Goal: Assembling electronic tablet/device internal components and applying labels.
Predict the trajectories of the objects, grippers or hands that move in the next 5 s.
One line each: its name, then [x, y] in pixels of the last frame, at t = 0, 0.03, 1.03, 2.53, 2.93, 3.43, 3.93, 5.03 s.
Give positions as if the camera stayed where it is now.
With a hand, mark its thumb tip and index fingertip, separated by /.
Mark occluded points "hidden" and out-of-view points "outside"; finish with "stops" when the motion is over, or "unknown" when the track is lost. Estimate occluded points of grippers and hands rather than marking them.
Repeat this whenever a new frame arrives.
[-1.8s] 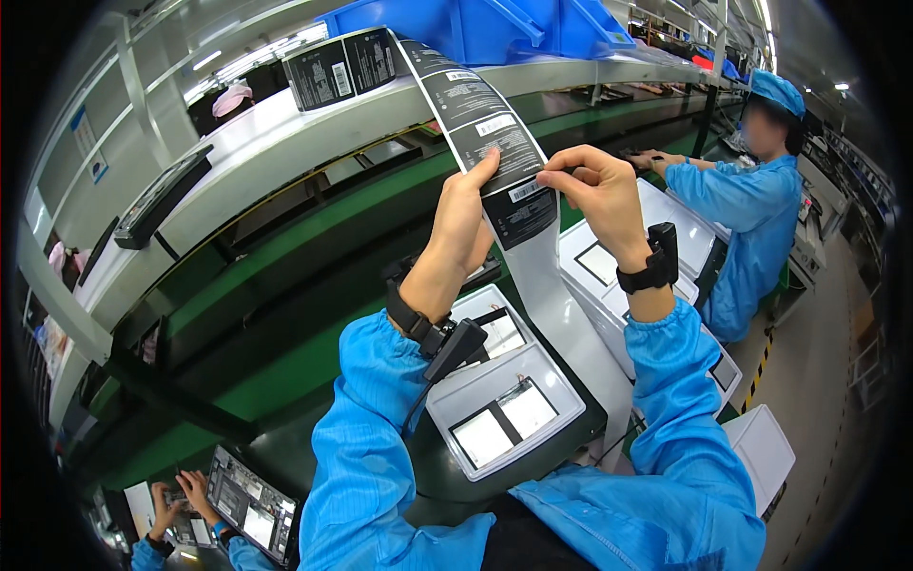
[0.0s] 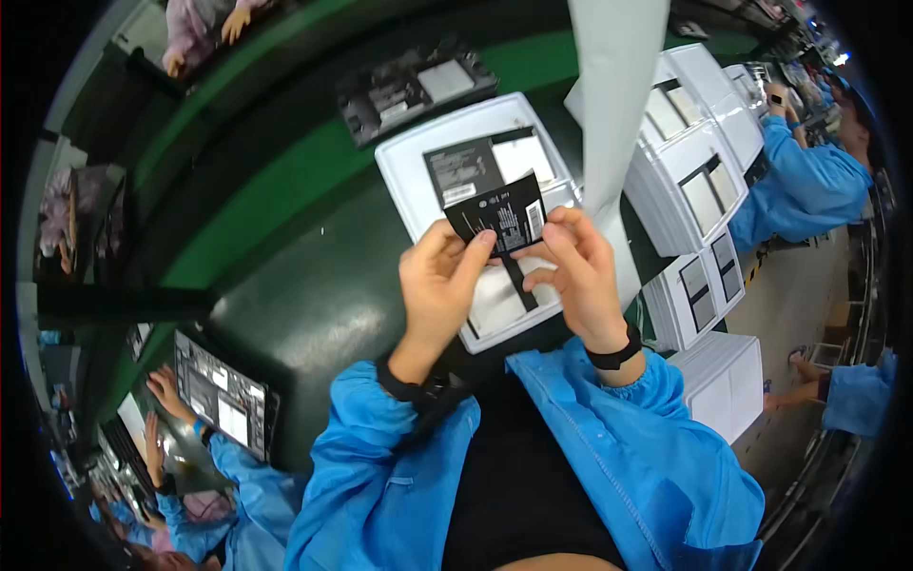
black barcode label: [496, 217] [495, 229] [499, 302] [501, 298] [501, 289] [505, 269] [503, 289] [500, 309]
black tweezers: hidden hidden hidden hidden hidden [602, 213] [579, 287] [572, 294]
left hand: [500, 251]/[492, 224] [492, 256]/[489, 233] [441, 331]/[446, 314] [490, 377]/[505, 301] [500, 334]/[511, 287] [514, 322]/[528, 310] [495, 327]/[505, 296] [504, 308]/[522, 297]
right hand: [553, 230]/[552, 210] [547, 241]/[553, 211] [517, 288]/[521, 281] [550, 290]/[548, 274] [542, 313]/[543, 298] [607, 210]/[611, 200] [575, 291]/[573, 273] [569, 292]/[563, 285]

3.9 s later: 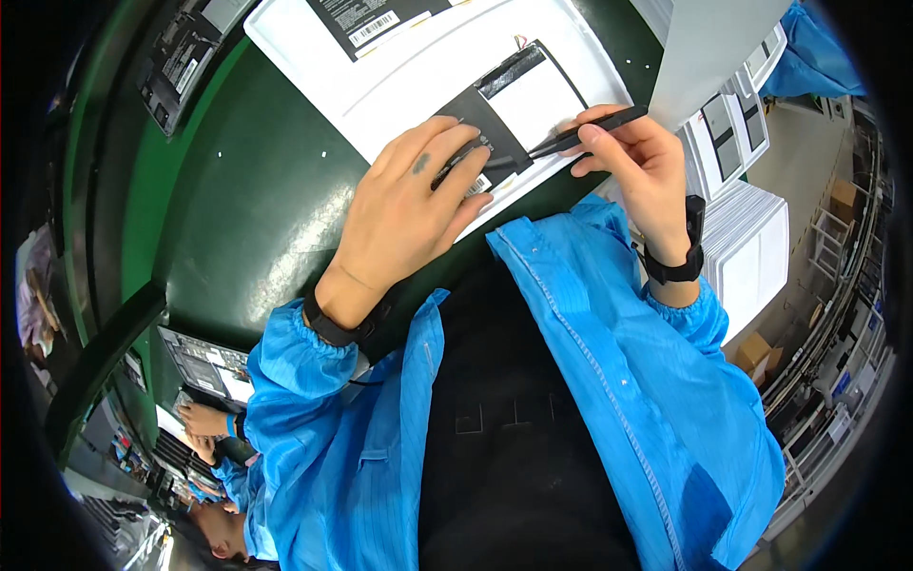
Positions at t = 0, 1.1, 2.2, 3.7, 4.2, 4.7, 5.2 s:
black barcode label: [478, 143] [478, 174] [472, 177] [456, 164] [449, 168] [450, 166] [456, 157]
black tweezers: [589, 131] [581, 142] [631, 16] hidden hidden hidden hidden
left hand: [476, 201]/[481, 157] [483, 173]/[507, 154] [451, 137]/[520, 99] [410, 215]/[421, 194] [410, 216]/[436, 201] [427, 219]/[449, 203] [451, 242]/[462, 200]
right hand: [584, 138]/[577, 111] [576, 140]/[565, 129] [639, 46]/[634, 27] [502, 152]/[500, 133] [501, 152]/[502, 132] [500, 153]/[501, 131] [551, 120]/[548, 94]

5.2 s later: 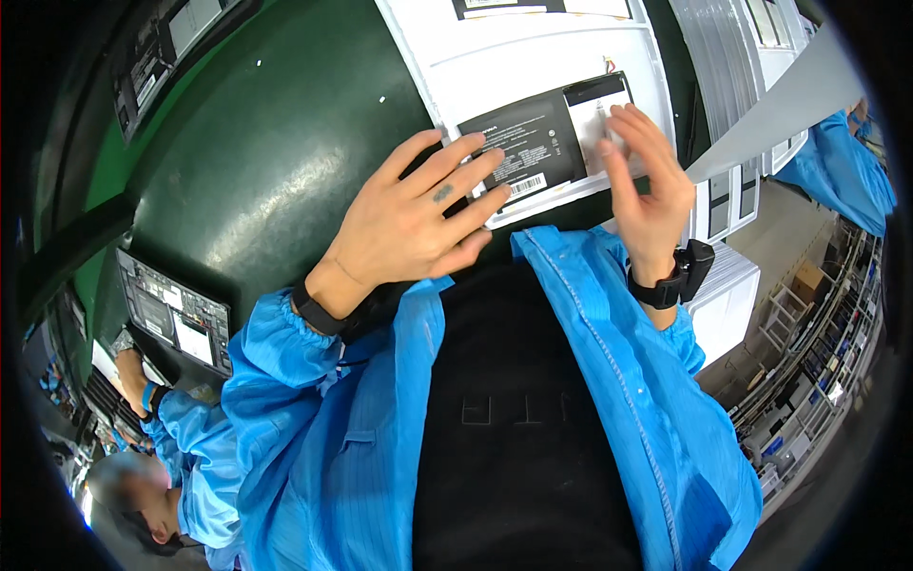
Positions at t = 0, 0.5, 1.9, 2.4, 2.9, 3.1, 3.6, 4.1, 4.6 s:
black barcode label: [522, 148] [532, 127] [533, 151] [533, 151] hidden hidden hidden hidden hidden
white plastic tray with two silver batteries: [778, 50] [778, 50] [801, 73] [744, 42] [610, 53] [587, 42] [526, 43] [552, 47] [589, 30]
left hand: [473, 230]/[501, 192] [531, 267]/[562, 157] [451, 184]/[433, 48] [468, 166]/[442, 31] [489, 57]/outside outside outside [429, 62]/[368, 22] [476, 30]/outside
right hand: [605, 144]/[611, 121] [595, 157]/[591, 138] [761, 109]/[763, 105] [650, 162]/[659, 157] [590, 140]/[627, 120] [661, 162]/[685, 150] [656, 139]/[667, 121] [645, 153]/[663, 143] [511, 216]/[513, 196]

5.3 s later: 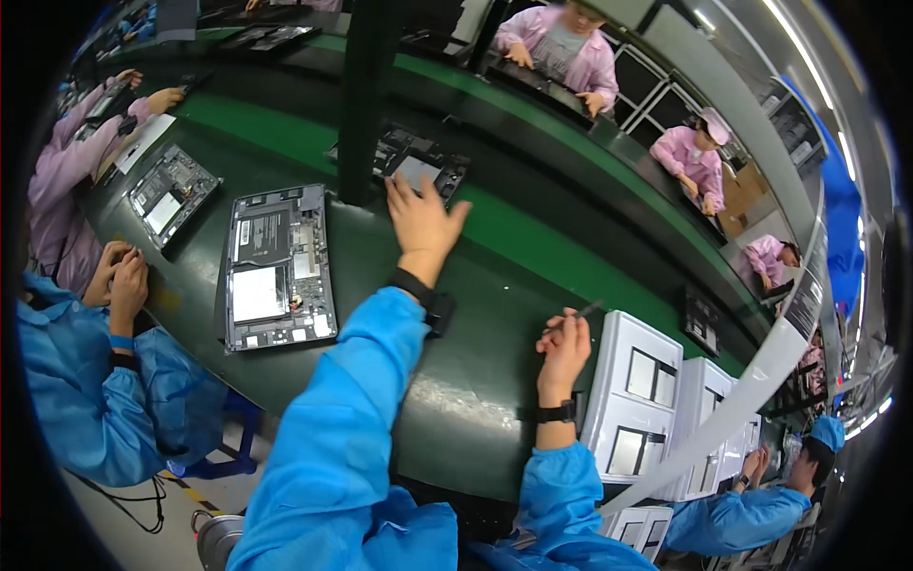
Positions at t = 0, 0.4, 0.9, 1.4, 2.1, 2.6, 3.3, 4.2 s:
black tweezers: [573, 318] [585, 335] [572, 332] [589, 360] [607, 429] [570, 433] [551, 455] [554, 453]
open tablet chassis with battery and circuit board: [404, 161] [395, 158] [388, 139] [491, 306] [445, 440] [488, 471] [496, 472] [500, 472]
left hand: [454, 203]/[422, 174] [434, 200]/[431, 171] [412, 159]/[374, 161] [522, 377]/[492, 345] [403, 387]/[416, 360] [470, 431]/[483, 414] [473, 442]/[500, 433] [472, 444]/[499, 433]
right hand: [569, 317]/[562, 310] [586, 335]/[580, 324] [569, 335]/[565, 323] [589, 365]/[582, 348] [593, 443]/[590, 426] [541, 437]/[547, 418] [524, 452]/[535, 437] [526, 451]/[537, 435]

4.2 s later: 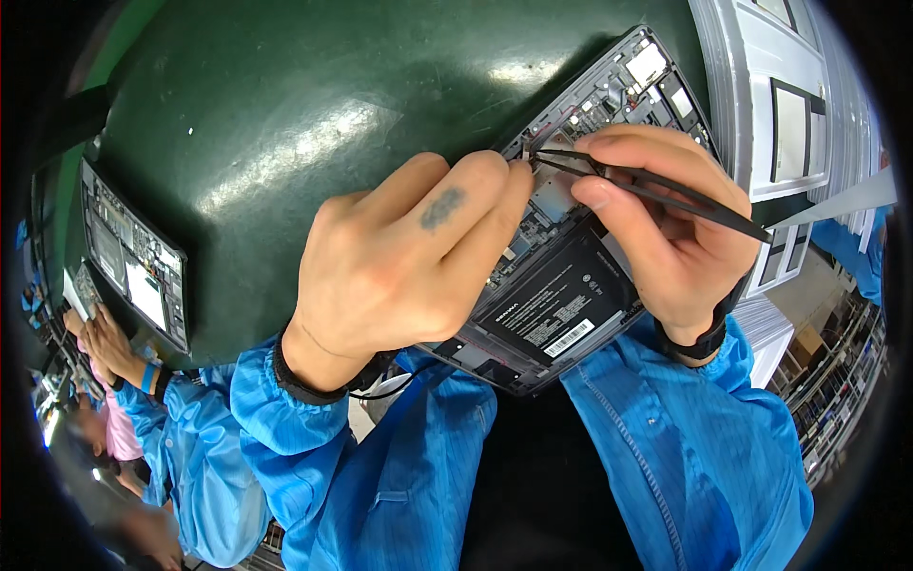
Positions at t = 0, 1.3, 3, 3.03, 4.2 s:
black tweezers: [653, 187] [732, 191] [731, 103] [723, 96] [715, 182]
open tablet chassis with battery and circuit board: [564, 221] [560, 223] [517, 278] [517, 278] [529, 274]
left hand: [466, 217]/[503, 176] [468, 201]/[498, 169] [441, 200]/[440, 186] stops
right hand: [584, 190]/[594, 148] [640, 170]/[651, 125] [680, 89]/[675, 54] [675, 86]/[670, 52] [671, 185]/[681, 147]

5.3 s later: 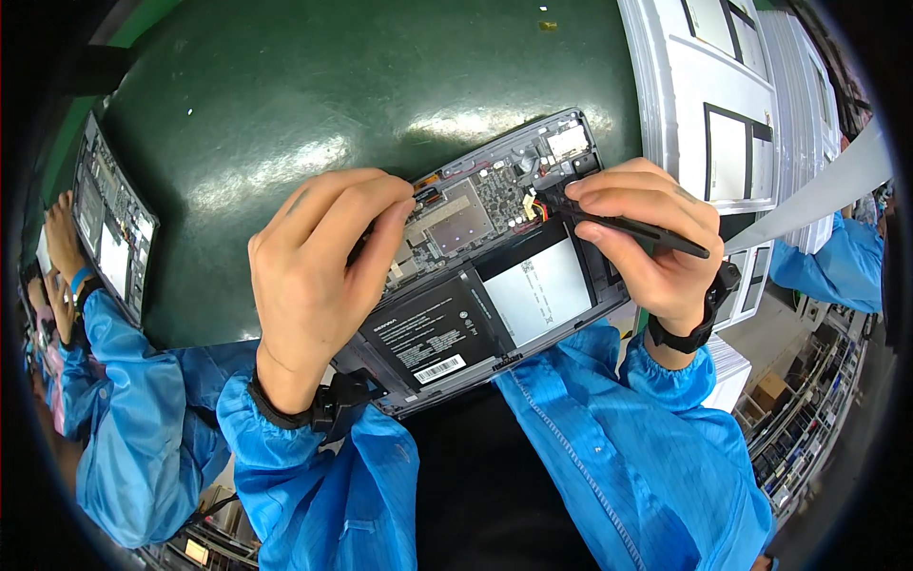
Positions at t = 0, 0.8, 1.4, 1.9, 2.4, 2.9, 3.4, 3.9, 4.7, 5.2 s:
black tweezers: [628, 224] [690, 204] [606, 278] [512, 238] [518, 231] [520, 233] [510, 244] [517, 240] [533, 207] [531, 207]
open tablet chassis with battery and circuit board: hidden [480, 255] [469, 262] [451, 280] [451, 281] [451, 279] [450, 276] [452, 276] [449, 277] [443, 277]
right hand: [579, 227]/[585, 201] [646, 210]/[661, 173] [541, 266]/[541, 226] [487, 236]/[461, 212] [490, 232]/[470, 210] [496, 228]/[480, 205] [495, 233]/[471, 218] [506, 231]/[480, 211] [497, 210]/[482, 179] [489, 215]/[474, 188]

